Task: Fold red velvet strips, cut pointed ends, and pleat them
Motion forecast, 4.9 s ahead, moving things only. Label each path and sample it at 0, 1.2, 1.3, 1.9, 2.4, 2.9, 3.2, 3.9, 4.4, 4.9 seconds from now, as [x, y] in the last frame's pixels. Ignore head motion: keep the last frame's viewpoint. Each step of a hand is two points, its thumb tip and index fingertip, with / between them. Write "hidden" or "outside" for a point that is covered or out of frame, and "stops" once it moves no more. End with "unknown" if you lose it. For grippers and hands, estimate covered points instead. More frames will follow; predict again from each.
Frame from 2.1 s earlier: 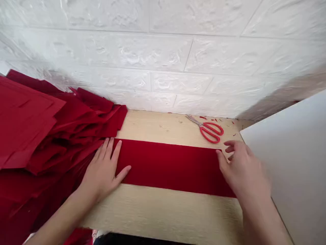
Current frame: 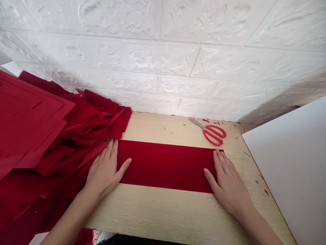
red velvet strip: [166, 165] [165, 167] [165, 168] [164, 169] [167, 169] [170, 169] [168, 170] [172, 169] stops
left hand: [127, 158]/[115, 141] [168, 156]/[169, 152] [184, 151]/[183, 149] [194, 152]/[193, 152] [199, 156]/[200, 157] [203, 157]/[207, 164] [200, 155]/[201, 155] [236, 146]/[230, 153] [234, 148]/[229, 152] [232, 146]/[226, 153]
right hand: [205, 169]/[213, 150] [213, 169]/[226, 151] [222, 168]/[233, 152] [231, 151]/[223, 150] [230, 153]/[222, 159] [245, 153]/[219, 158] [246, 152]/[235, 163] [245, 152]/[237, 153] [242, 152]/[234, 155] [240, 152]/[233, 154]

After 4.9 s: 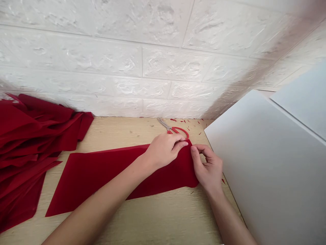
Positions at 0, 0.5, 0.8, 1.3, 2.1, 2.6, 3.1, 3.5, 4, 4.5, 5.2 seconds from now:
left hand: [186, 142]/[183, 149] [186, 144]/[185, 149] [186, 144]/[185, 149] [185, 148]/[177, 150] [117, 137]/[112, 143] [146, 174]/[146, 151] [90, 160]/[94, 142] [93, 164]/[94, 143] [92, 163]/[92, 143] stops
right hand: [192, 146]/[189, 149] [191, 145]/[189, 148] [191, 146]/[189, 148] [197, 143]/[196, 147] [182, 148]/[183, 150] [182, 149]/[185, 152] [183, 149]/[186, 152] [183, 148]/[185, 152] [183, 148]/[185, 143] [182, 147]/[186, 145] [180, 147]/[184, 147]

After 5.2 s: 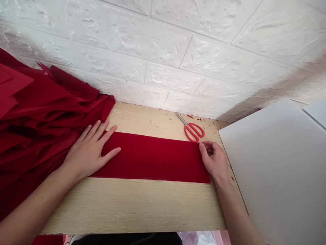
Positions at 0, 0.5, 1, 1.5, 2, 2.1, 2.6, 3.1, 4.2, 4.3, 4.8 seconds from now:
left hand: [119, 147]/[115, 126] [120, 148]/[115, 126] [123, 155]/[122, 132] [125, 158]/[126, 135] [125, 157]/[126, 135] [126, 157]/[127, 135] [111, 149]/[108, 128] [112, 149]/[105, 128] [49, 184]/[88, 163] [37, 188]/[87, 162] [72, 159]/[86, 159]
right hand: [200, 143]/[201, 144] [198, 141]/[199, 146] [200, 139]/[199, 145] [199, 143]/[202, 141] [157, 157]/[159, 139] [136, 165]/[141, 139] [185, 158]/[186, 139] [186, 155]/[193, 137] [193, 183]/[187, 168] [193, 182]/[187, 168] [190, 180]/[187, 168]

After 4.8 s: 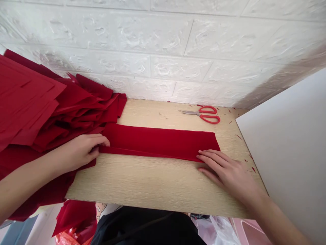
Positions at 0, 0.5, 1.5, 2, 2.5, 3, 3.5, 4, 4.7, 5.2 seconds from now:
left hand: [97, 147]/[108, 148] [102, 146]/[107, 145] [105, 154]/[101, 148] [105, 144]/[101, 140] [102, 138]/[101, 138] [102, 135]/[103, 137] [103, 135]/[102, 139] [103, 139]/[103, 142] [104, 135]/[102, 139] [104, 135]/[102, 136]
right hand: [201, 167]/[198, 157] [203, 144]/[201, 148] [207, 137]/[207, 139] [208, 138]/[207, 139] [207, 135]/[208, 137] [205, 135]/[210, 140] [205, 135]/[211, 141] [206, 136]/[212, 141] [207, 136]/[212, 141] [209, 135]/[210, 138]

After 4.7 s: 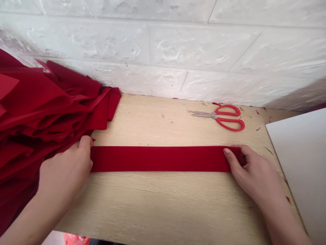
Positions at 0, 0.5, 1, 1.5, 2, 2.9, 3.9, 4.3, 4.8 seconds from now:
red velvet strip: [162, 159] [161, 159] [159, 160] [159, 161] [157, 157] [154, 159] [156, 156] [160, 159] [153, 175]
left hand: [86, 149]/[87, 150] [86, 149]/[87, 148] [87, 150]/[86, 154] [86, 151]/[87, 154] [88, 150]/[91, 146] [85, 150]/[90, 148] [203, 156]/[194, 144] [205, 153]/[203, 154] [242, 130]/[231, 121]
right hand: [225, 150]/[233, 157] [228, 149]/[229, 151] [238, 151]/[235, 149] [241, 150]/[233, 143] [249, 152]/[244, 145] [186, 160]/[192, 137] [218, 154]/[219, 135] [304, 154]/[263, 136] [324, 106]/[263, 124]

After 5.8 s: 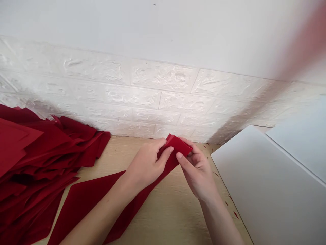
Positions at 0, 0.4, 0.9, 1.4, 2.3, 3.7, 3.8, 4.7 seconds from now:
left hand: [172, 147]/[170, 156] [171, 150]/[169, 149] [169, 148]/[177, 141] [176, 151]/[185, 149] [170, 146]/[178, 144] [175, 150]/[172, 152] [175, 150]/[173, 153] [177, 151]/[174, 153]
right hand: [178, 151]/[176, 138] [181, 149]/[178, 144] [180, 149]/[179, 145] [180, 150]/[183, 146] [182, 150]/[182, 153] [181, 149]/[179, 152] stops

